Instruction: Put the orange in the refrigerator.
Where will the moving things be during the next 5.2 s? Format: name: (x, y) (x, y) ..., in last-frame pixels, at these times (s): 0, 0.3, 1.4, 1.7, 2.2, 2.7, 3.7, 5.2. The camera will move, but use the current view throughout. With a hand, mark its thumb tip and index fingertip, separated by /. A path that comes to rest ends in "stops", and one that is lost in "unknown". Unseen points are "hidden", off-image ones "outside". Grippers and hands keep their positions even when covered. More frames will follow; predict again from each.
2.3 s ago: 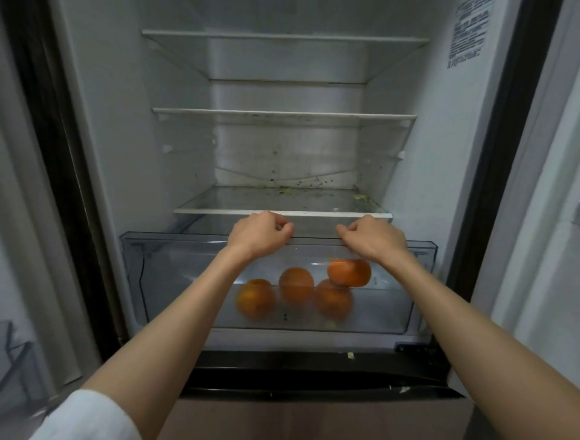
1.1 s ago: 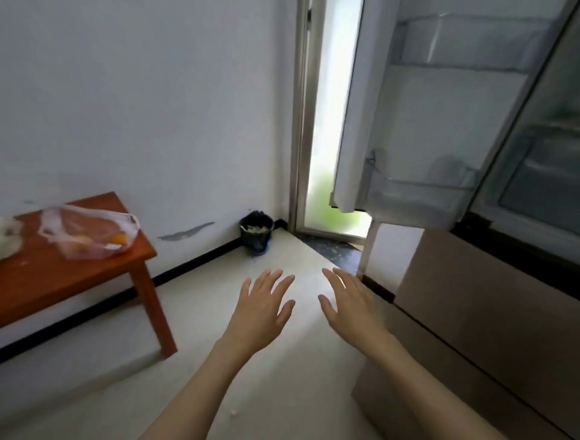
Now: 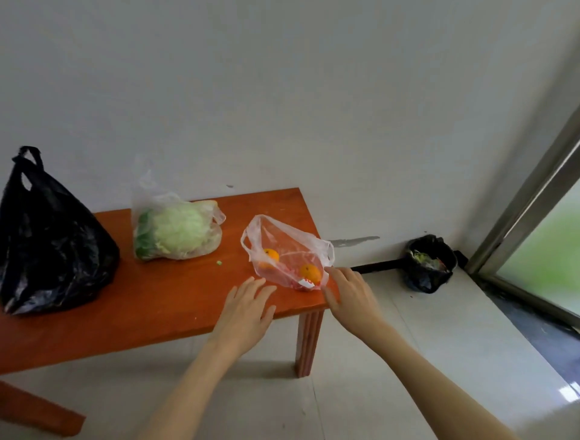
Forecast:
small orange: (270, 257) (270, 257) (270, 257) (270, 257) (275, 258) (275, 260) (398, 405) hidden
orange: (310, 274) (310, 274) (310, 274) (310, 274) (306, 270) (304, 270) outside hidden
left hand: (275, 299)/(275, 277) (271, 249)/(277, 233) (286, 211)/(290, 210) (268, 264)/(278, 253) (264, 271)/(273, 254) (272, 261)/(281, 245) (389, 434)/(435, 388) unknown
right hand: (320, 280)/(320, 264) (300, 250)/(313, 227) (320, 223)/(321, 224) (308, 241)/(315, 234) (301, 260)/(307, 259) (294, 272)/(312, 258) outside unknown

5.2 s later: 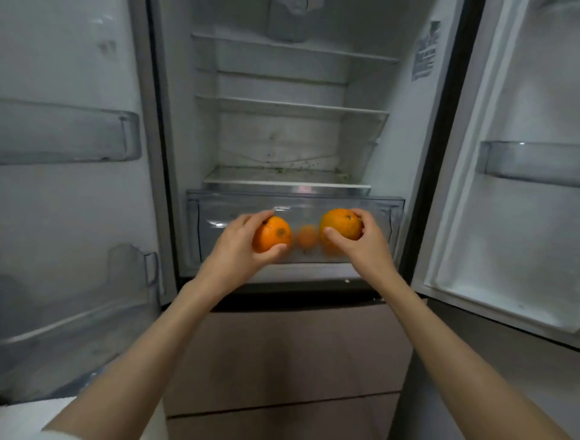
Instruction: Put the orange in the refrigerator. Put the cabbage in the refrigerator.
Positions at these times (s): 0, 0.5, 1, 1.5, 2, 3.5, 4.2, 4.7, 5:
small orange: (272, 235) (274, 171) (264, 208) hidden hidden (252, 198) hidden hidden hidden
orange: (341, 228) (335, 168) (332, 205) (330, 199) (330, 199) (330, 199) hidden hidden hidden
clear plastic fridge drawer: (295, 227) (295, 227) (295, 227) (302, 229) (300, 219) (313, 211) hidden hidden hidden
left hand: (286, 246)/(274, 207) (283, 175)/(270, 159) (269, 189)/(263, 198) (268, 206)/(267, 195) (268, 199)/(266, 190) (251, 300)/(236, 275) unknown
right hand: (324, 228)/(343, 207) (319, 172)/(331, 161) (323, 190)/(333, 201) (334, 216)/(338, 195) (330, 207)/(332, 188) (266, 281)/(264, 254) unknown

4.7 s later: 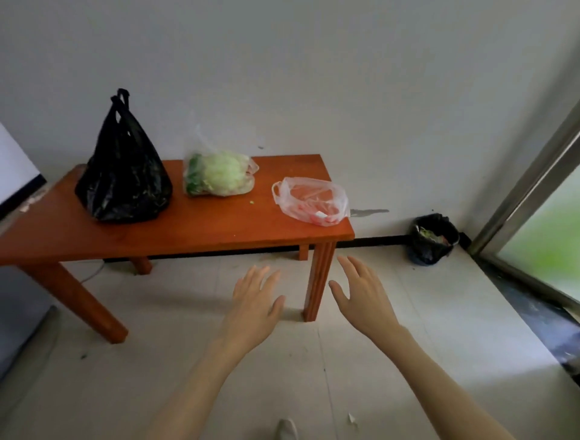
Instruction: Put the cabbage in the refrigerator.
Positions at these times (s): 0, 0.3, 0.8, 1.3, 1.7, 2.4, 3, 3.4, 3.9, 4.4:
clear plastic bag: (218, 171) (218, 171) (218, 171) (218, 171) (217, 171) (220, 183) (218, 181) (216, 183) (210, 183) (210, 183)
left hand: (282, 291)/(277, 263) (243, 211)/(239, 193) (218, 175)/(217, 161) (219, 146)/(220, 140) (215, 161)/(213, 158) (210, 187)/(211, 195) (194, 173)/(196, 158) (188, 169)/(182, 165) (231, 146)/(228, 152) (225, 153)/(231, 157)
right hand: (330, 278)/(339, 250) (283, 204)/(288, 184) (249, 167)/(255, 157) (229, 150)/(235, 145) (235, 163)/(238, 163) (234, 189)/(234, 196) (243, 185)/(242, 185) (244, 184)/(242, 186) (236, 171)/(238, 184) (245, 161)/(232, 187)

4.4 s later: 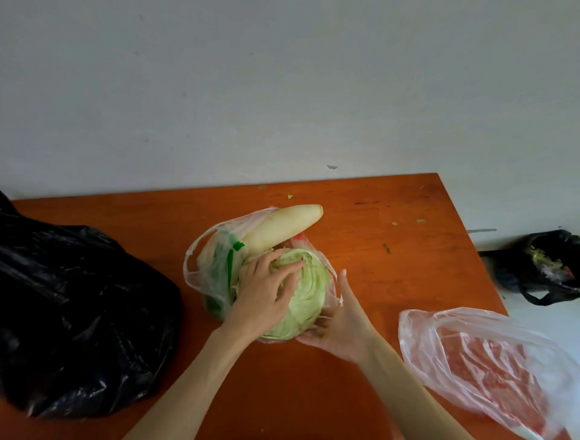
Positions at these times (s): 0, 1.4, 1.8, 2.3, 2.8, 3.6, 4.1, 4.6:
green cabbage: (285, 293) (294, 315) (294, 332) outside hidden hidden hidden hidden
left hand: (298, 272)/(304, 259) (291, 291)/(255, 272) (288, 323)/(256, 283) outside/(434, 338) unknown
right hand: (337, 272)/(303, 310) (330, 304)/(317, 316) (335, 331)/(322, 329) outside unknown

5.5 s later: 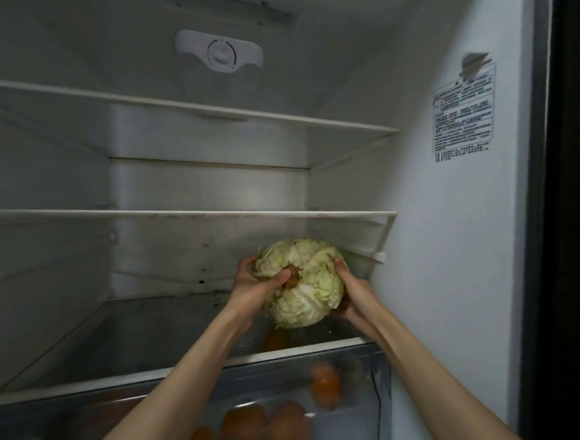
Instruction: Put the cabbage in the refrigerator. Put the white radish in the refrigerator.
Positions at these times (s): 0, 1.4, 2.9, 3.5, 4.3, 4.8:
left hand: (292, 269)/(264, 252) (301, 284)/(276, 251) unknown
right hand: (332, 256)/(324, 272) (324, 282)/(341, 262) unknown

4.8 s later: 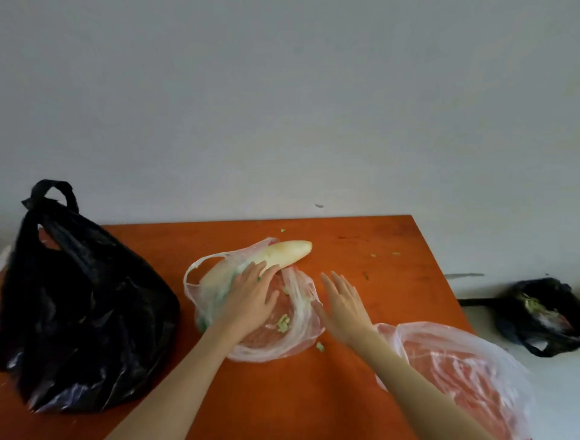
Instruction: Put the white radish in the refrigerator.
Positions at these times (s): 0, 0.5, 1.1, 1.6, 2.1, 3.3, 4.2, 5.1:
long white radish: (263, 261) (260, 260) (260, 247) (262, 210) (298, 248) hidden hidden hidden
left hand: (277, 286)/(279, 261) (281, 264)/(280, 237) (275, 253)/(265, 227) (268, 204)/(258, 195) (298, 231)/(290, 229) unknown
right hand: (312, 296)/(321, 268) (287, 286)/(292, 259) (281, 281)/(284, 271) (259, 252)/(274, 231) (302, 284)/(322, 262) unknown

